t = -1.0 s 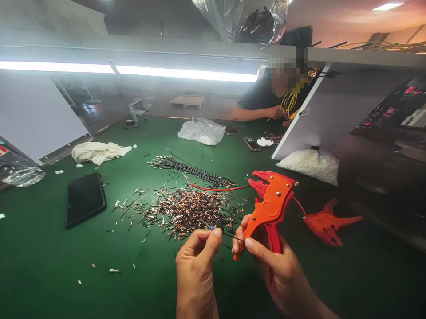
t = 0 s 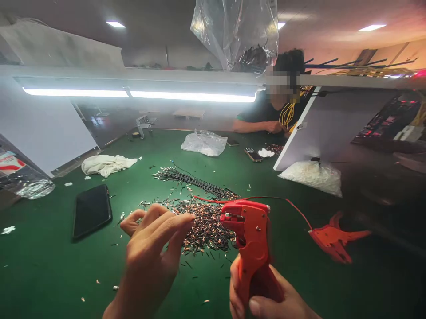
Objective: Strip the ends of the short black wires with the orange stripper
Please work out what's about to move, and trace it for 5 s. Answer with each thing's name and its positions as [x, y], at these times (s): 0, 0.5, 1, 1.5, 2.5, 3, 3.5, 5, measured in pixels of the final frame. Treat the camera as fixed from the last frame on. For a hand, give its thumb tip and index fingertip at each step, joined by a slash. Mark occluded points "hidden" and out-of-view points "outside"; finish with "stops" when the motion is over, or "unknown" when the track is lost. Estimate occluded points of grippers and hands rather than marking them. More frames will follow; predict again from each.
orange wire stripper: [253, 237] [250, 244] [248, 251] [247, 252] [243, 257] [245, 257] hidden [246, 255]
short black wire: [202, 218] [210, 228] [207, 239] [204, 243] [202, 249] [202, 248] [202, 251] [205, 244]
left hand: [183, 220]/[194, 226] [194, 223]/[206, 234] [188, 227]/[202, 247] [196, 238]/[202, 242] [190, 242]/[203, 266] [194, 245]/[197, 258] [191, 243]/[189, 271] [202, 234]/[193, 258]
right hand: [253, 312]/[238, 288] outside/[237, 301] outside outside outside outside unknown

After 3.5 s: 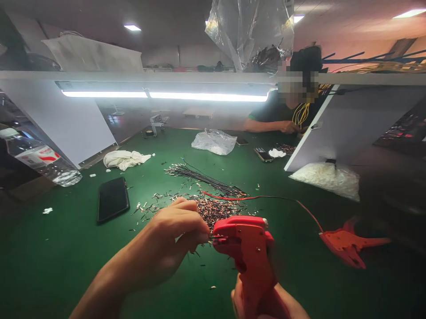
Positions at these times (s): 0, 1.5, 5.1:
left hand: [202, 229]/[200, 252] [213, 221]/[204, 243] [206, 234]/[210, 256]

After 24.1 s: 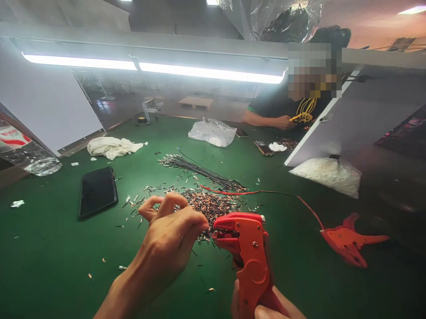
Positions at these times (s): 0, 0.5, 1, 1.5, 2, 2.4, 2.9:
orange wire stripper: hidden hidden [260, 237] [267, 241] [259, 243] [258, 249] [253, 252]
left hand: [196, 217]/[202, 227] [199, 219]/[204, 233] [190, 209]/[197, 216] [195, 218]/[205, 225] [200, 223]/[217, 224] [202, 228]/[206, 245] [211, 227]/[213, 242]

